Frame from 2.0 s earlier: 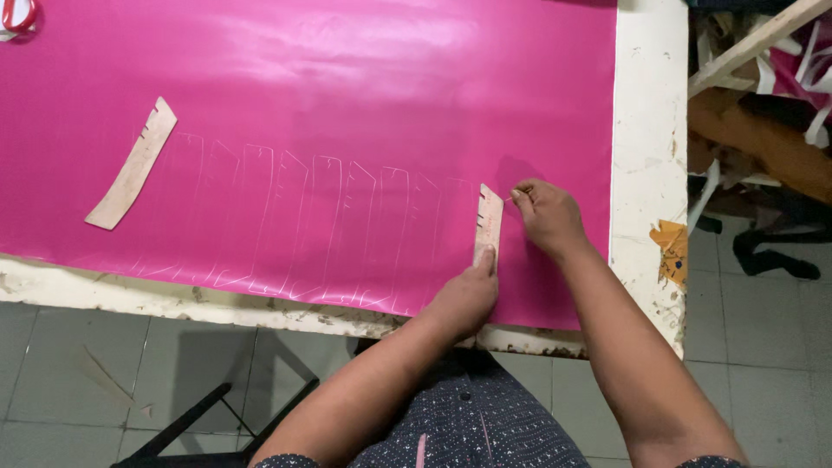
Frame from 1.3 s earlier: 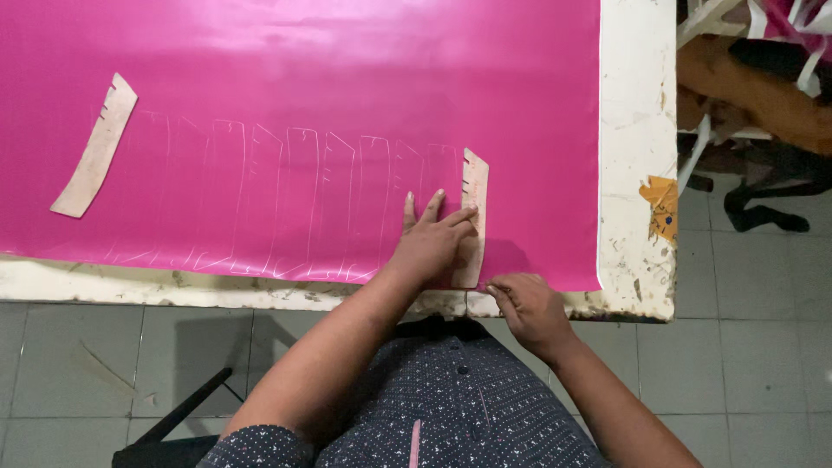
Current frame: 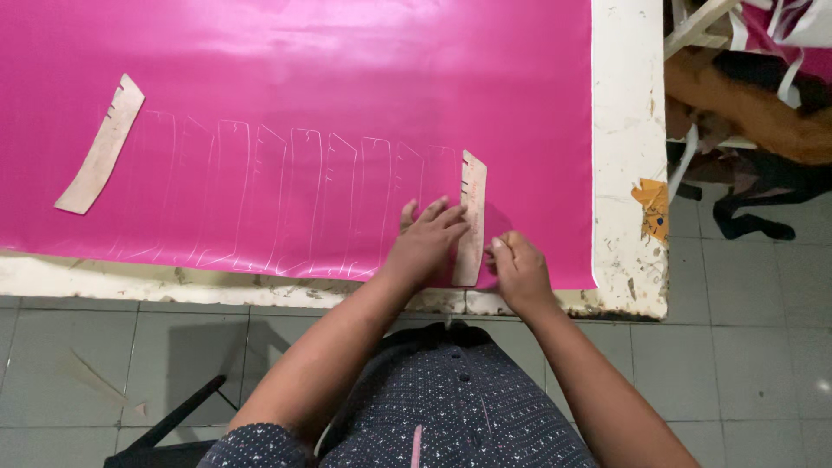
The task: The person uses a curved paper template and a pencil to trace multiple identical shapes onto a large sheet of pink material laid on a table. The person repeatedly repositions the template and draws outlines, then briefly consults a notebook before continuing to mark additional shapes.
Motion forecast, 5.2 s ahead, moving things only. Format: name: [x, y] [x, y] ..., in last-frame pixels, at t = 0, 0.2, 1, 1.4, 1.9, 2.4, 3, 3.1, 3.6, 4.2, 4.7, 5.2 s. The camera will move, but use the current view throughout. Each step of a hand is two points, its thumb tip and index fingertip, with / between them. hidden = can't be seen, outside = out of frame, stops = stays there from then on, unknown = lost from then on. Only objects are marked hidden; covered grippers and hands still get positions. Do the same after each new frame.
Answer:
curved paper template: [472, 218] [472, 219] [501, 216] [502, 220] [501, 219] [501, 218] [502, 219] [502, 219] [499, 218] [504, 202] [504, 213] [504, 216]
thin pencil: [494, 250] [506, 260] [528, 257] [524, 273] [521, 274] [521, 273] [518, 273] [517, 272] [513, 215] [495, 223] [499, 146] [525, 152]
left hand: [450, 245]/[462, 229] [461, 255]/[446, 238] [485, 278]/[487, 223] [485, 279]/[488, 228] [483, 277]/[487, 226] [485, 277]/[486, 226] [486, 275]/[490, 225] [486, 275]/[497, 237] [498, 280]/[491, 240] [502, 271]/[494, 233] [508, 266]/[501, 250] [505, 267]/[501, 247]
right hand: [494, 244]/[490, 253] [502, 261]/[488, 265] [508, 260]/[516, 253] [508, 272]/[512, 259] [506, 276]/[511, 256] [504, 275]/[510, 255] [505, 274]/[510, 257] [506, 274]/[510, 258] [514, 210]/[515, 209] [491, 216]/[494, 214] [494, 139]/[498, 137] [521, 141]/[524, 141]

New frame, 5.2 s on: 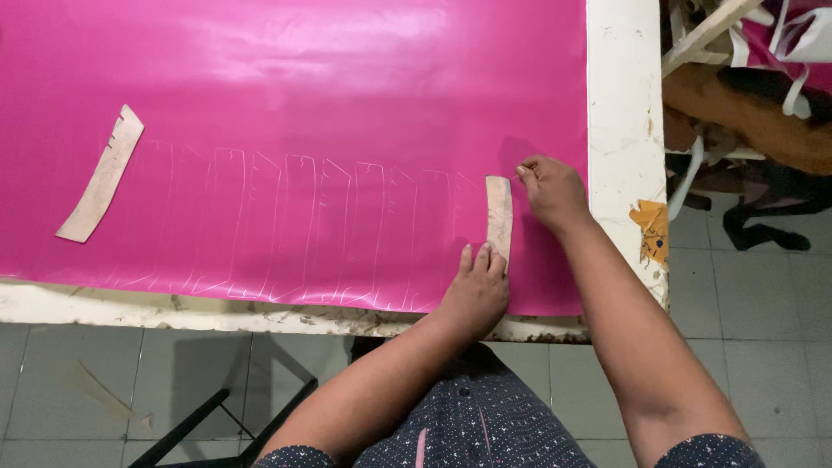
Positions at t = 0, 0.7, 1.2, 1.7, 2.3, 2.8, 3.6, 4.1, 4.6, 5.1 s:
curved paper template: [499, 238] [500, 243] [500, 243] [502, 244] [502, 244] [502, 245] [496, 241] [556, 259] [538, 238] [528, 244]
thin pencil: [519, 174] [517, 300] [496, 313] [498, 296] [505, 280] [505, 274] [525, 289] [535, 311] [567, 279] [552, 292]
left hand: [501, 290]/[497, 270] [481, 286]/[489, 280] [481, 273]/[486, 276] [480, 270]/[486, 274] [478, 262]/[485, 274] [484, 264]/[488, 271] [488, 281]/[477, 263] [504, 276]/[502, 277] [508, 279]/[507, 232] [512, 289]/[515, 248]
right hand: [514, 164]/[519, 163] [523, 305]/[524, 299] [499, 317]/[500, 313] [501, 303]/[501, 298] [504, 283]/[507, 278] [502, 277]/[504, 273] [526, 291]/[512, 282] [538, 303]/[521, 290] [545, 283]/[547, 274] [536, 294]/[541, 275]

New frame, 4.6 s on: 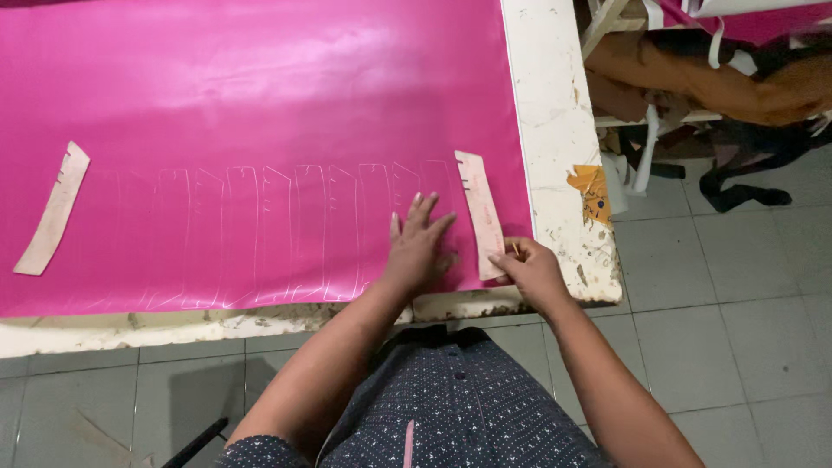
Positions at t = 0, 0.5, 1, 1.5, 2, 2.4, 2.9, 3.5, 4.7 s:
thin pencil: [515, 251] [504, 266] [505, 268] [505, 269] [503, 271] [503, 271] [503, 270] [503, 271] [470, 226]
left hand: [456, 259]/[450, 213] [463, 268]/[462, 229] [465, 274]/[461, 232] [460, 262]/[463, 235] [464, 276]/[462, 234] [463, 275]/[461, 234] [464, 277]/[461, 234] [463, 269]/[461, 237] [483, 296]/[481, 275]
right hand: [493, 258]/[497, 250] [488, 270]/[492, 252] [490, 276]/[490, 255] [491, 278]/[491, 255] [490, 277]/[490, 253] [489, 277]/[489, 251] [489, 277]/[489, 253] [489, 277]/[488, 253] [468, 227]/[471, 225]

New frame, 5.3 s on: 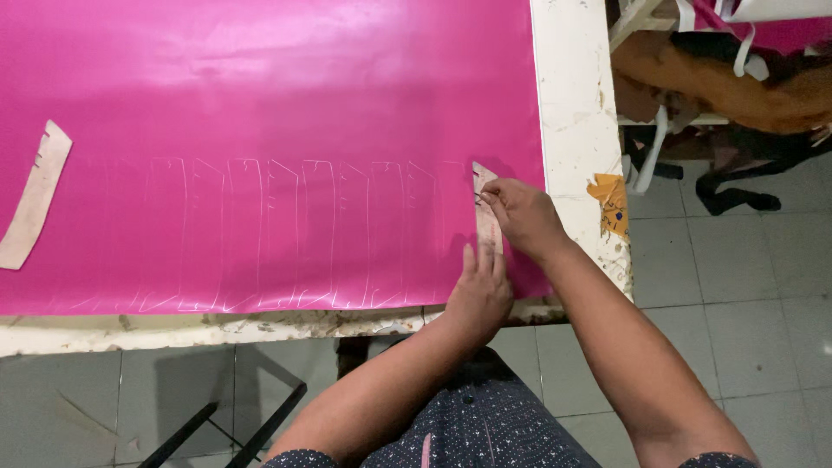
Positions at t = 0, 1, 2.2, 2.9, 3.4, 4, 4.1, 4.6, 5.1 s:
curved paper template: [487, 227] [486, 223] [484, 229] [484, 232] [487, 231] [483, 232] [480, 229] [539, 283] [512, 228]
thin pencil: [485, 192] [486, 164] [504, 188] [508, 303] [486, 304] [513, 279] [520, 280] [532, 267] [543, 254]
left hand: [501, 291]/[492, 274] [489, 283]/[491, 263] [476, 277]/[487, 265] [468, 279]/[478, 261] [469, 259]/[484, 252] [469, 271]/[471, 254] [480, 272]/[467, 260] [500, 247]/[504, 241] [505, 287]/[496, 230]
right hand: [485, 197]/[487, 193] [481, 165]/[487, 164] [510, 188]/[510, 185] [513, 311]/[513, 302] [488, 309]/[488, 303] [512, 272]/[500, 275] [516, 279]/[500, 278] [559, 278]/[542, 284] [525, 253]/[528, 240]

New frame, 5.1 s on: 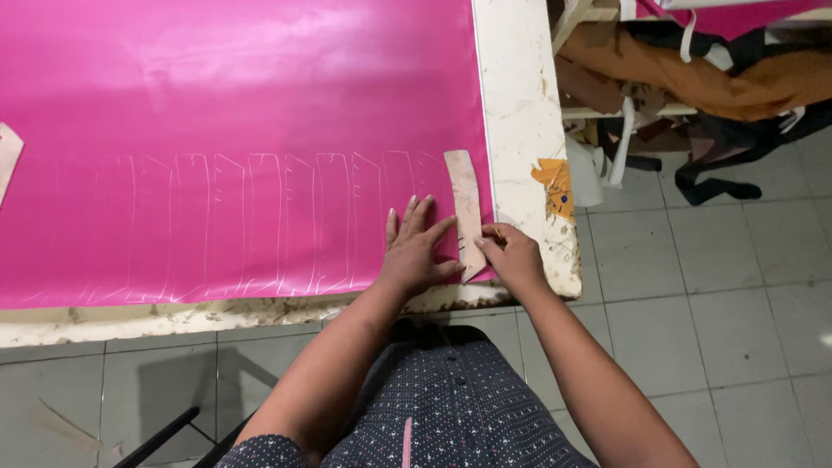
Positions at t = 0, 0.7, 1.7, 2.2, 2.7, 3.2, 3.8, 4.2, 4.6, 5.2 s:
thin pencil: [498, 239] [497, 255] [497, 255] [496, 256] [497, 256] [497, 256] [497, 256] [496, 256] [495, 254] [456, 214]
left hand: [460, 271]/[451, 216] [457, 270]/[452, 217] [458, 269]/[454, 219] [458, 270]/[455, 220] [458, 270]/[455, 220] [459, 269]/[454, 220] [460, 270]/[454, 220] [459, 270]/[454, 220] [455, 268]/[465, 237] [484, 280]/[463, 239]
right hand: [480, 238]/[483, 227] [481, 270]/[478, 233] [480, 270]/[480, 236] [480, 272]/[480, 238] [481, 271]/[480, 237] [481, 272]/[478, 237] [482, 272]/[480, 238] [481, 273]/[478, 238] [482, 271]/[479, 239] [451, 216]/[455, 215]

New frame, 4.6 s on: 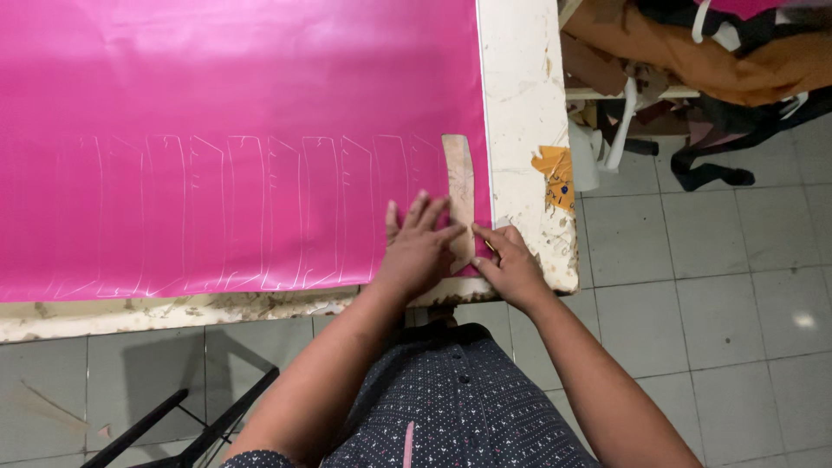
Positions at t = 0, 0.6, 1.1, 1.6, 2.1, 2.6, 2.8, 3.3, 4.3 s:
curved paper template: [460, 203] [461, 186] [461, 196] [462, 186] [462, 189] [464, 198] stops
thin pencil: [490, 244] [451, 202] [450, 164] [451, 123] [465, 122] [485, 178] [490, 241] [484, 275] [474, 252]
left hand: [448, 259]/[459, 227] [478, 271]/[458, 228] [480, 256]/[469, 244] [469, 243]/[466, 234] [464, 234]/[465, 213] [459, 253]/[463, 211] [462, 252]/[463, 211] [463, 252]/[461, 206] [453, 221]/[463, 210]
right hand: [477, 262]/[474, 228] [446, 205]/[450, 203] [445, 166]/[451, 162] [447, 122]/[452, 120] [462, 123]/[466, 121] [490, 179]/[488, 181] [494, 245]/[490, 241] [482, 274]/[481, 270] [473, 254]/[472, 249]

